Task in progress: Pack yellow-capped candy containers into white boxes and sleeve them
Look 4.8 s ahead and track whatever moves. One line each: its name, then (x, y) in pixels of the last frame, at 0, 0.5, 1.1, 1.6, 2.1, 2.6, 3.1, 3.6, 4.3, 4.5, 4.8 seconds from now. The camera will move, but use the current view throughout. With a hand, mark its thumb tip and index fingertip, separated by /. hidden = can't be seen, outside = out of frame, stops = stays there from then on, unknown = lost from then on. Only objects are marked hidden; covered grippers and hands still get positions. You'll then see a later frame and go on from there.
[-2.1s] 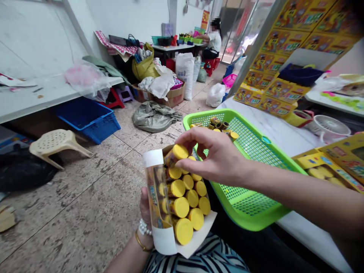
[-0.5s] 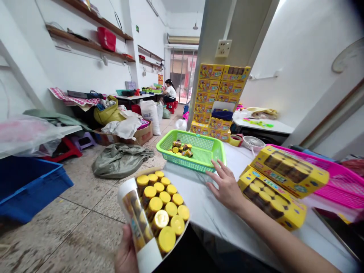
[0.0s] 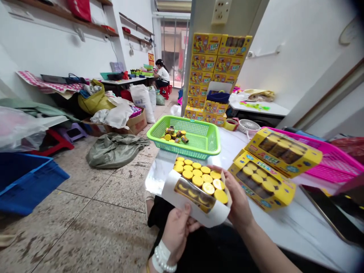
yellow windowed candy box: (196, 190) (196, 205) (197, 198) (202, 183) (204, 184) (206, 182) (207, 184) (208, 183) (205, 184) stops
left hand: (193, 202)/(200, 203) outside/(181, 245) (186, 219)/(178, 177) (180, 177)/(164, 152) (201, 189)/(195, 161) (200, 190)/(196, 165) (202, 187)/(201, 172) (205, 185)/(199, 174) (204, 180)/(205, 166) (200, 182)/(204, 167) (202, 181)/(204, 163)
right hand: (224, 178)/(212, 167) (231, 213)/(234, 189) (222, 225)/(227, 191) (222, 198)/(219, 180) (211, 198)/(215, 167) (213, 199)/(215, 171) (213, 203)/(212, 175) (214, 192)/(212, 169) (223, 186)/(224, 172) (221, 184)/(222, 174) (218, 187)/(219, 174)

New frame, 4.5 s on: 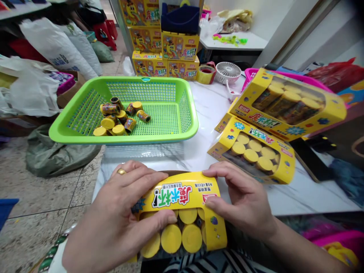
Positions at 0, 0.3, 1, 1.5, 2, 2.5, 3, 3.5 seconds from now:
yellow windowed candy box: (181, 212) (180, 213) (173, 215) (175, 214) (172, 217) (174, 223) (173, 220) (173, 213)
left hand: (172, 213)/(174, 180) (174, 211)/(172, 173) (137, 209)/(134, 206) (148, 203)/(129, 162) (148, 207)/(141, 173) (155, 213)/(142, 189) (141, 185)/(147, 181) (146, 172)/(144, 166)
right hand: (206, 199)/(206, 177) (202, 201)/(201, 175) (204, 196)/(199, 177) (202, 200)/(203, 174) (207, 192)/(199, 179) (208, 195)/(199, 184) (206, 186)/(199, 181) (202, 173)/(201, 165)

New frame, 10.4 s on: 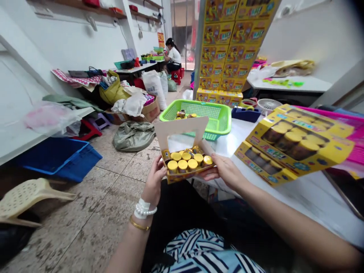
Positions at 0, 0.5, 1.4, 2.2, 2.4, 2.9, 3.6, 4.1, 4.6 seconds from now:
yellow windowed candy box: (187, 161) (184, 169) (157, 222) (156, 219) (155, 220) (155, 215) (159, 213) stops
yellow-capped candy container: hidden (197, 154) (167, 202) (165, 199) (170, 200) (181, 184) (178, 217) (179, 211) (171, 205)
yellow-capped candy container: hidden hidden (157, 215) (158, 211) (159, 214) (155, 209) stops
right hand: (209, 154)/(201, 159) (209, 162)/(200, 158) (181, 202)/(173, 193) (174, 203)/(174, 195) (172, 204)/(177, 198) (181, 194)/(179, 184) (175, 215)/(173, 214) (175, 216)/(174, 208) (171, 212)/(169, 201)

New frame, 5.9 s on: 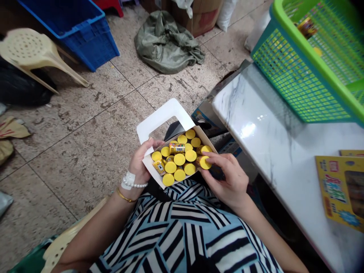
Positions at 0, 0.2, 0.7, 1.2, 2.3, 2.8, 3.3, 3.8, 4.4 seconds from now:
yellow windowed candy box: (179, 154) (179, 156) (180, 159) (174, 157) (175, 156) (175, 153) (178, 154) (178, 154) (182, 167)
yellow-capped candy container: (204, 162) (206, 155) hidden hidden hidden hidden hidden hidden hidden
yellow-capped candy container: (177, 148) (178, 150) (184, 155) hidden hidden hidden hidden hidden hidden
left hand: (154, 138)/(161, 144) (155, 141)/(162, 145) (164, 147)/(167, 146) (160, 148)/(165, 147) (161, 148)/(167, 148) (157, 146)/(163, 149) (162, 147)/(165, 148) (161, 147)/(165, 149) (158, 152)/(161, 143)
right hand: (204, 168)/(204, 161) (204, 173)/(203, 170) (196, 167)/(190, 157) (176, 158)/(177, 155) (175, 174)/(171, 166) (167, 175)/(154, 161) (160, 171)/(166, 167) (164, 181)/(157, 174) (216, 161)/(218, 143)

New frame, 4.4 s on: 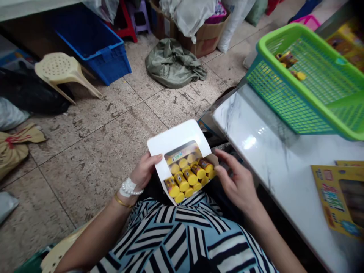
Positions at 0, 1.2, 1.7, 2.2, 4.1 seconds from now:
green plastic basket: (307, 80) (307, 80) (316, 82) (298, 112) (323, 107)
yellow windowed candy box: (187, 171) hidden hidden (214, 151) (191, 165)
right hand: (217, 167)/(219, 150) (180, 122)/(179, 133) (288, 92)/(284, 87) (272, 92)/(274, 96) (291, 127)/(285, 123)

